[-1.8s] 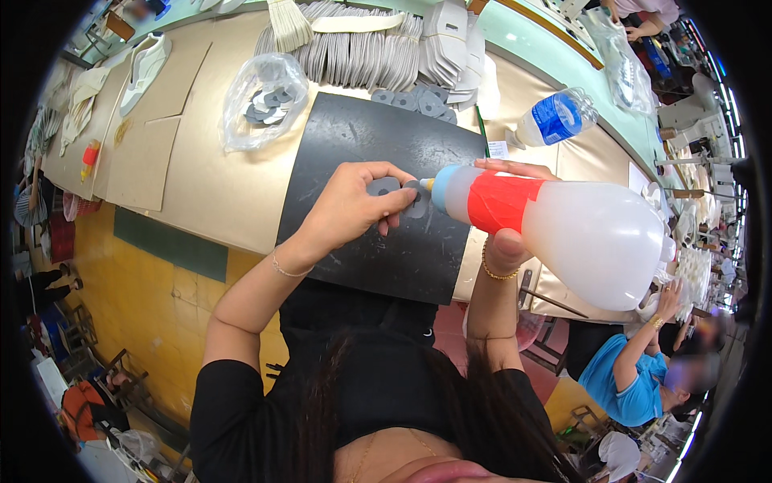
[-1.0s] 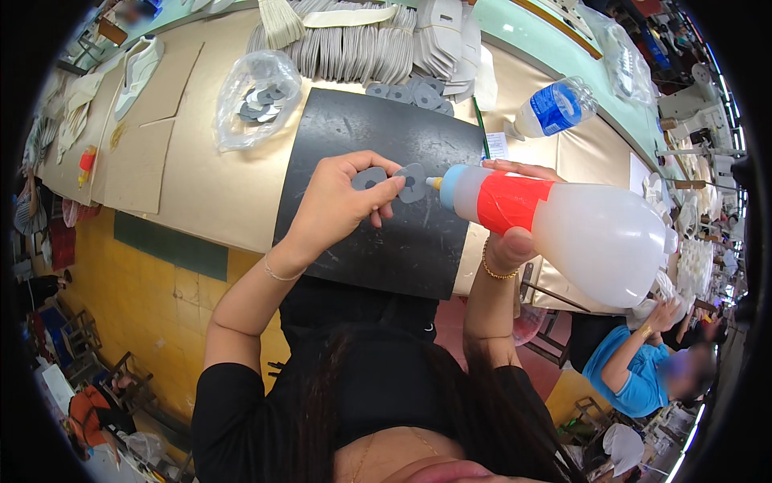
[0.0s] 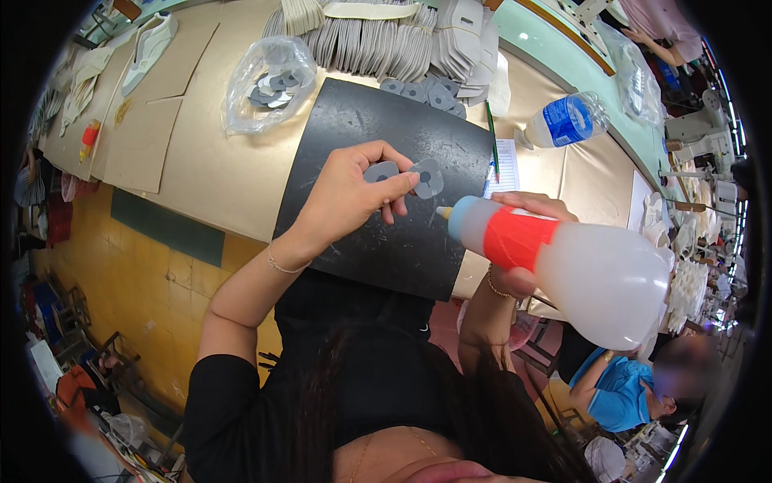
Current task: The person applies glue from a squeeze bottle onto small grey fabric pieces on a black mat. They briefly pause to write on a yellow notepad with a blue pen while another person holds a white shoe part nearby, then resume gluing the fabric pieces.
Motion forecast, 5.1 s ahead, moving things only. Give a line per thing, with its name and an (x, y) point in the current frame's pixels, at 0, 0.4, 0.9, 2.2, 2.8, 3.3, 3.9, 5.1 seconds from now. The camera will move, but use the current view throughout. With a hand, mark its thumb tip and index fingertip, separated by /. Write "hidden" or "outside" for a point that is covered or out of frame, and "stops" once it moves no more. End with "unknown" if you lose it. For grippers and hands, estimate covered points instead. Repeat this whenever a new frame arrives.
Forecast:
glue squeeze bottle with red band: (557, 257) (545, 255) (567, 251) (546, 232) (602, 238) (597, 232) (580, 224) (579, 224)
small stack of grey fabric pieces: (380, 173) (388, 178) (391, 150) (382, 173) (360, 163) (369, 169) (354, 179) (358, 180)
grey fabric piece with hole: (426, 178) (437, 178) (431, 155) hidden hidden hidden hidden hidden
grey fabric piece with hole: hidden hidden hidden (417, 174) (398, 168) (410, 171) (397, 181) (400, 182)
left hand: (417, 175)/(414, 175) (419, 180)/(420, 180) (418, 152)/(417, 159) (421, 180)/(419, 175) (397, 168)/(395, 161) (402, 171)/(404, 168) (388, 182)/(389, 179) (390, 183)/(392, 178)
right hand: (510, 291)/(529, 190) (480, 278)/(520, 190) (544, 284)/(539, 197) (473, 246)/(519, 162) (601, 260)/(584, 191) (601, 252)/(582, 192) (571, 241)/(558, 183) (564, 238)/(553, 184)

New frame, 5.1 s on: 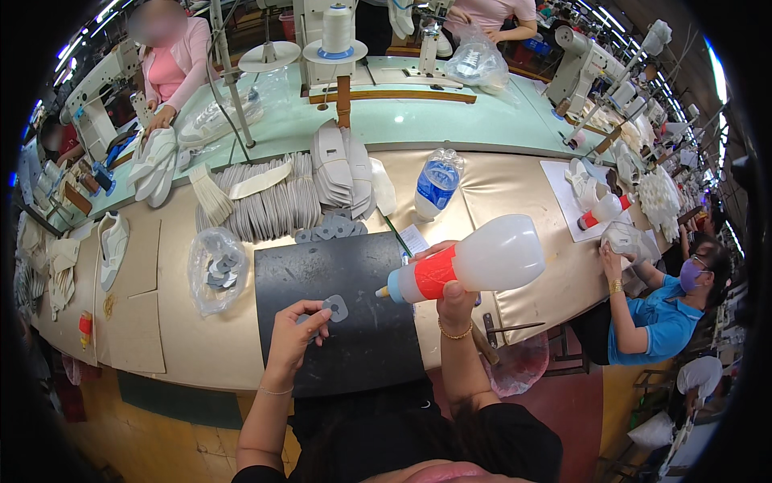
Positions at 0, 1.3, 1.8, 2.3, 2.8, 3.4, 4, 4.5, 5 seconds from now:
glue squeeze bottle with red band: (466, 266) (457, 258) (448, 255) (440, 265) (441, 282) (417, 296) (427, 300) (431, 301) (416, 309)
grey fabric piece with hole: (335, 308) (337, 306) (332, 308) (330, 311) (325, 298) (331, 299) (329, 296) stops
right hand: (450, 287)/(434, 249) (451, 278)/(437, 236) (445, 274)/(427, 235) (430, 289)/(420, 242) (385, 305)/(419, 234) (364, 321)/(382, 264) (378, 327)/(395, 267) (382, 332)/(392, 271) (360, 335)/(378, 272)

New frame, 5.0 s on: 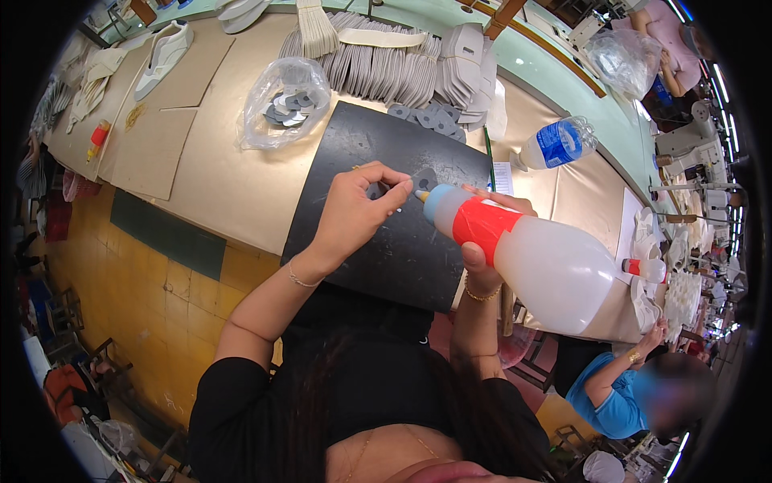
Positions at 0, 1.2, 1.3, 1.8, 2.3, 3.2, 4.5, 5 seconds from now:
glue squeeze bottle with red band: (521, 250) (543, 240) (537, 238) (527, 234) (515, 225) (518, 246) (512, 255) (514, 274)
small stack of grey fabric pieces: (375, 191) (386, 151) (372, 165) (357, 183) (352, 185) (362, 189) (358, 186) (370, 181)
grey fabric piece with hole: hidden hidden hidden (379, 184) (377, 186) (397, 187) (399, 184) (418, 175)
left hand: (411, 184)/(408, 185) (396, 134)/(403, 126) (385, 149)/(392, 139) (381, 180)/(388, 176) (378, 186)/(383, 182) (395, 190)/(395, 182) (390, 184)/(389, 180) (407, 179)/(404, 173)
right hand: (452, 246)/(494, 190) (505, 244)/(518, 198) (497, 244)/(512, 195) (487, 240)/(506, 196) (470, 232)/(491, 185) (455, 248)/(499, 187) (447, 237)/(494, 190) (446, 271)/(498, 208)

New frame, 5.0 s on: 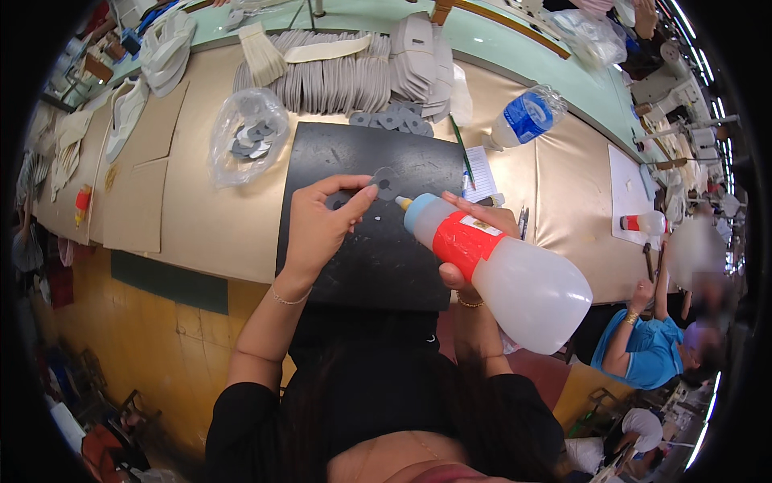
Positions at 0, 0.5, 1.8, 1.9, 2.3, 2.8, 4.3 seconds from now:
glue squeeze bottle with red band: (497, 266) (499, 266) (508, 264) (511, 258) (509, 258) (490, 264) (492, 271)
small stack of grey fabric pieces: (339, 199) (338, 201) (320, 145) (328, 156) (342, 195) (352, 209) (345, 208)
grey fabric piece with hole: hidden hidden hidden hidden (375, 187) (386, 209) (385, 196)
left hand: (374, 190)/(371, 183) (373, 191)/(373, 186) (331, 119)/(332, 117) (328, 134)/(339, 129) (371, 196)/(366, 193) (381, 207)/(380, 205) (375, 201)/(375, 196)
right hand: (427, 276)/(469, 201) (426, 274)/(468, 201) (445, 283)/(479, 210) (449, 277)/(482, 203) (446, 272)/(489, 191) (422, 283)/(468, 200) (424, 285)/(467, 212)

